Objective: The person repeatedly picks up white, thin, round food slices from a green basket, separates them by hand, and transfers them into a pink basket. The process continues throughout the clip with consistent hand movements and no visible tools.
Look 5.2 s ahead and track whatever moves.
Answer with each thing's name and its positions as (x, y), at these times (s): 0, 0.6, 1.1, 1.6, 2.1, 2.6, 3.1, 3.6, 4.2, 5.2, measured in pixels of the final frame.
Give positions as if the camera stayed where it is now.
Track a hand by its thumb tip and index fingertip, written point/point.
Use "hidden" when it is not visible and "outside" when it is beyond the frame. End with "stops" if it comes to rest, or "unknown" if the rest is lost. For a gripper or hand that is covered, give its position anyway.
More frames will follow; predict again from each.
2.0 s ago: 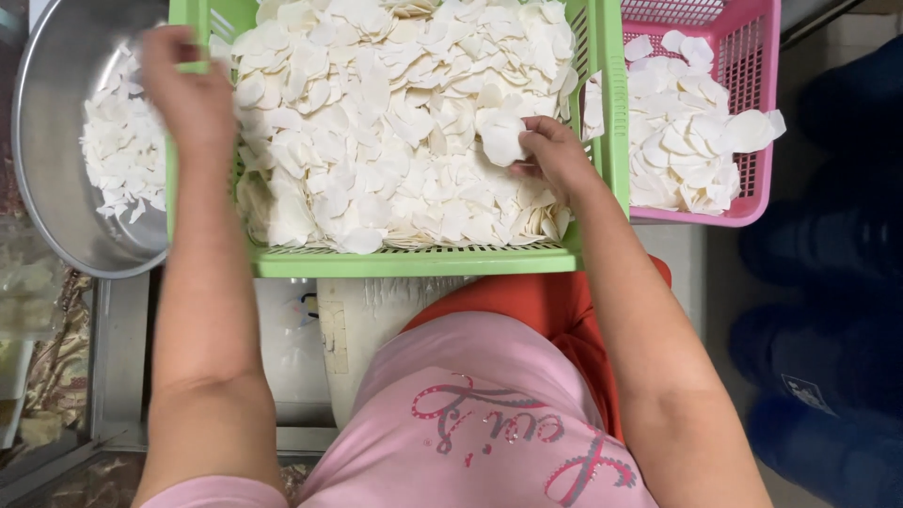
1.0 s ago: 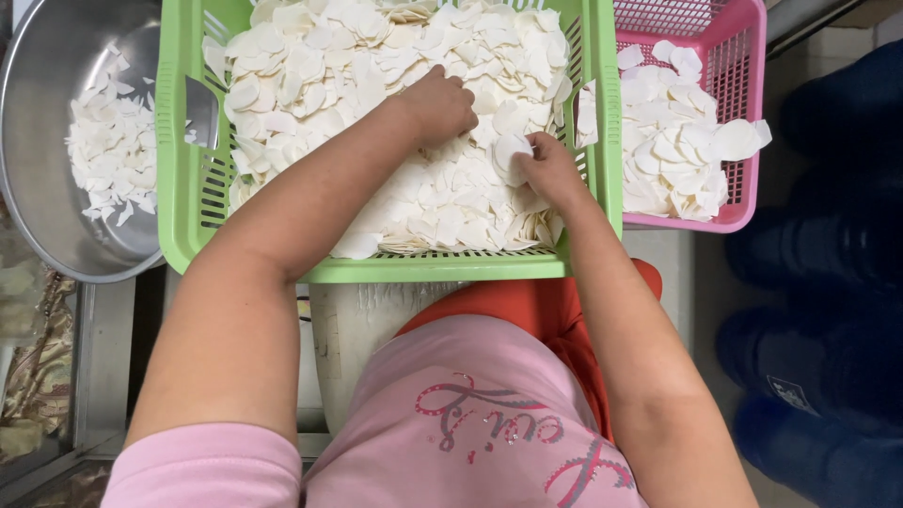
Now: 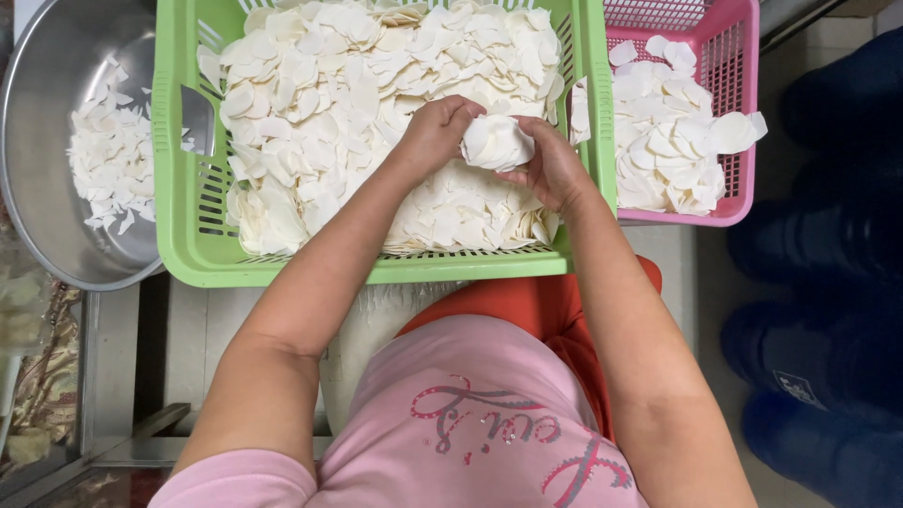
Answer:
stack of white slices: (495, 143) (501, 140) (505, 135) (537, 136) (673, 125) hidden hidden hidden hidden hidden
large white oval slice: (735, 133) (735, 133) (735, 133) (735, 133) (735, 133) (735, 133) (736, 132) (743, 104) hidden hidden
left hand: (471, 109)/(485, 114) (495, 132)/(488, 110) (500, 122)/(493, 109) (542, 82)/(540, 94) (465, 87)/(466, 87) (448, 111)/(454, 114) (443, 105)/(447, 109) (424, 96)/(435, 96) (471, 157)/(482, 157) (470, 187)/(472, 165)
right hand: (521, 121)/(509, 117) (518, 113)/(514, 119) (528, 107)/(514, 108) (546, 111)/(542, 101) (699, 105)/(700, 110) (674, 125)/(677, 115) (740, 144)/(767, 122) (766, 102)/(763, 88) (598, 110)/(592, 93) (523, 226)/(517, 203)

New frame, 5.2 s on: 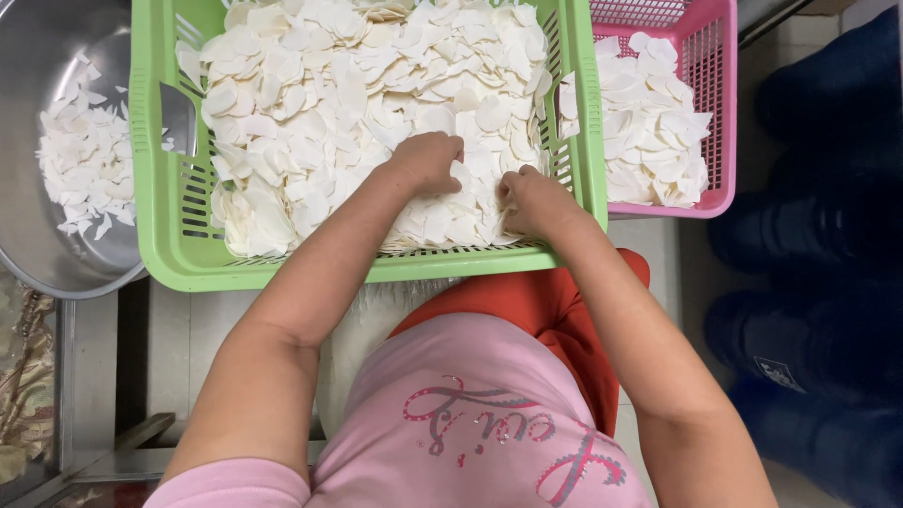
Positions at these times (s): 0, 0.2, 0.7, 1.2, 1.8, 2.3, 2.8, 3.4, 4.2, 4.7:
bunch of white slices: hidden hidden (456, 150) (467, 133) (479, 135) (470, 150) (472, 162) (498, 136) (489, 149) (507, 138)
small white slice fragment: hidden hidden hidden hidden hidden hidden hidden (446, 87) (458, 108) hidden
left hand: (457, 183)/(458, 161) (451, 186)/(459, 168) (463, 151)/(467, 128) (455, 128)/(465, 99) (479, 139)/(480, 100) (480, 145)/(470, 104) (467, 125)/(467, 124) (447, 102)/(455, 81) (480, 118)/(465, 116) (504, 142)/(502, 118)
right hand: (511, 222)/(504, 199) (515, 219)/(507, 205) (515, 212)/(510, 207) (514, 152)/(507, 117) (494, 137)/(493, 115) (489, 159)/(484, 130) (489, 145)/(479, 131) (520, 123)/(515, 109) (498, 136)/(504, 122) (542, 112)/(524, 106)

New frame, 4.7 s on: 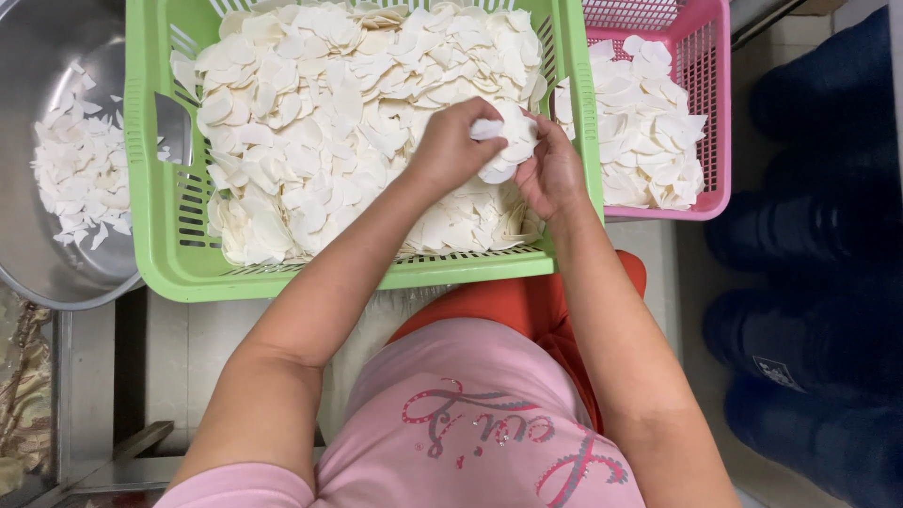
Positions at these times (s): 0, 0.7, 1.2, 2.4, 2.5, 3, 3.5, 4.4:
bunch of white slices: (505, 143) (521, 128) (529, 138) (502, 150) (500, 151) (500, 131) (504, 131) (513, 131)
left hand: (502, 147)/(500, 123) (514, 149)/(514, 143) (534, 151)/(538, 133) (509, 133)/(499, 114) (506, 131)/(495, 121) (469, 93)/(469, 96) (488, 107)/(479, 110) (507, 134)/(477, 121)
right hand: (540, 116)/(522, 110) (578, 104)/(524, 97) (584, 106)/(530, 100) (495, 140)/(505, 124) (490, 146)/(501, 126) (512, 140)/(514, 113) (506, 158)/(519, 111) (527, 125)/(530, 111)

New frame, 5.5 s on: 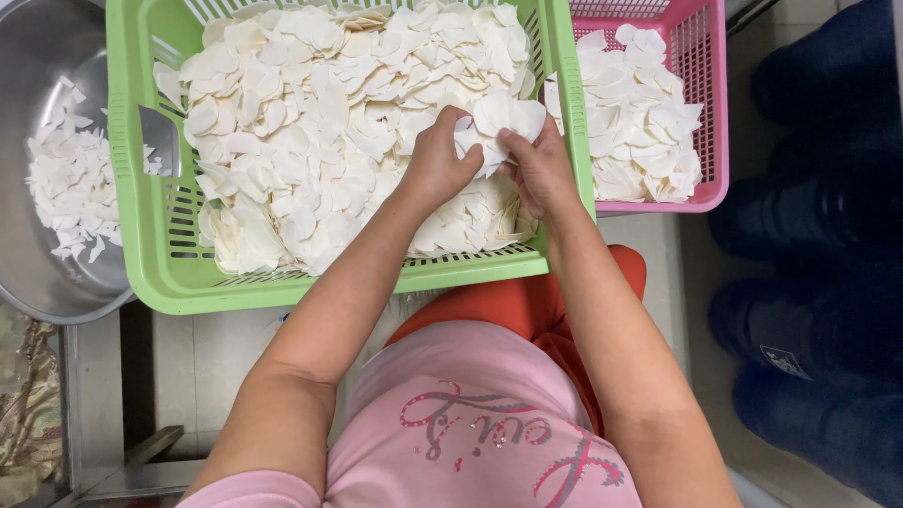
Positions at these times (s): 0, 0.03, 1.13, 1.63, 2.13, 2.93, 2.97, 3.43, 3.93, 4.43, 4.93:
bunch of white slices: (499, 127) (500, 127) (630, 79) (665, 128) hidden hidden hidden hidden hidden hidden hidden
small white slice fragment: (463, 124) (463, 124) (323, 83) hidden hidden hidden hidden hidden hidden hidden hidden
small bunch of white slices: hidden hidden hidden hidden hidden (464, 177) (465, 176) (458, 140) (473, 133) (489, 145) (485, 135)
left hand: (479, 150)/(469, 124) (480, 152)/(470, 125) (317, 52)/(323, 44) (27, 98)/outside (462, 174)/(472, 143) (454, 198)/(451, 182) (455, 194)/(451, 178) (444, 132)/(449, 126) (472, 127)/(468, 119) (483, 145)/(501, 119) (482, 129)/(485, 101)
right hand: (500, 131)/(518, 112) (495, 130)/(516, 111) (610, 89)/(667, 59) (673, 153)/(712, 121) (551, 111)/(568, 63) (491, 173)/(484, 160) (491, 172)/(484, 160) (497, 148)/(482, 138) (499, 142)/(500, 127) (503, 111)/(488, 115) (510, 109)/(492, 102)

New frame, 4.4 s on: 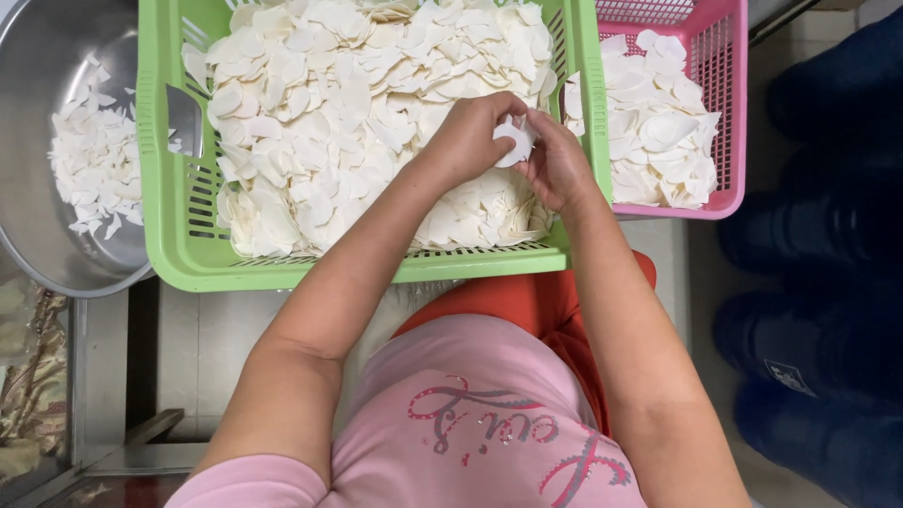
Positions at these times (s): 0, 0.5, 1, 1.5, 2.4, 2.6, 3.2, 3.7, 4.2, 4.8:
small bunch of white slices: (512, 141) (509, 131) (517, 133) (534, 138) (692, 126) (698, 124) hidden hidden hidden hidden
small white slice fragment: hidden hidden hidden (515, 103) (440, 109) (447, 126) hidden hidden hidden hidden
left hand: (507, 141)/(526, 116) (508, 125)/(513, 97) (512, 99)/(514, 78) (535, 110)/(537, 80) (437, 93)/(435, 92) (444, 110)/(442, 111) (352, 80)/(362, 74) (90, 60)/(81, 65) (404, 84)/(420, 54) (403, 82)/(414, 26)
right hand: (529, 108)/(513, 112) (536, 106)/(517, 99) (530, 114)/(516, 114) (552, 122)/(526, 109) (681, 136)/(699, 104) (686, 105)/(740, 74) (505, 189)/(488, 172) (479, 187)/(471, 171) (506, 165)/(492, 151) (505, 163)/(491, 150)

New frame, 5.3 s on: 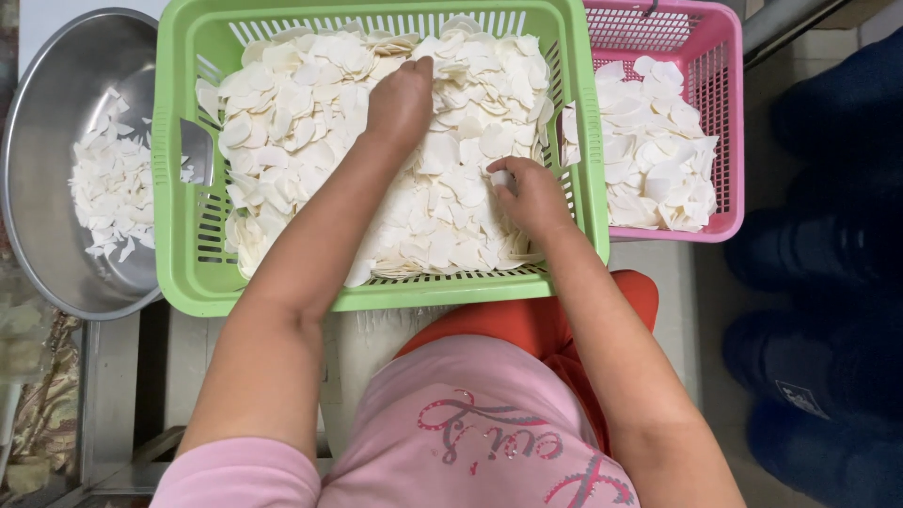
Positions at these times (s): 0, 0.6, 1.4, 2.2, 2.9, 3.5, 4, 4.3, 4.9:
large handful of white slices: (442, 71) (491, 156) (491, 155) (498, 155) (497, 160) (501, 160) (500, 154) stops
left hand: (408, 99)/(422, 80) (483, 158)/(484, 128) (492, 165)/(481, 133) (486, 148)/(488, 127) (476, 132)/(487, 126) (484, 161)/(487, 133) (484, 155)/(483, 129) (481, 141)/(483, 132) (476, 146)/(477, 119)
right hand: (503, 187)/(491, 173) (507, 174)/(504, 138) (485, 169)/(506, 136) (493, 170)/(510, 137) (499, 166)/(513, 140) (507, 158)/(518, 143) (508, 159)/(515, 128) (521, 158)/(518, 123) (520, 156)/(522, 120)

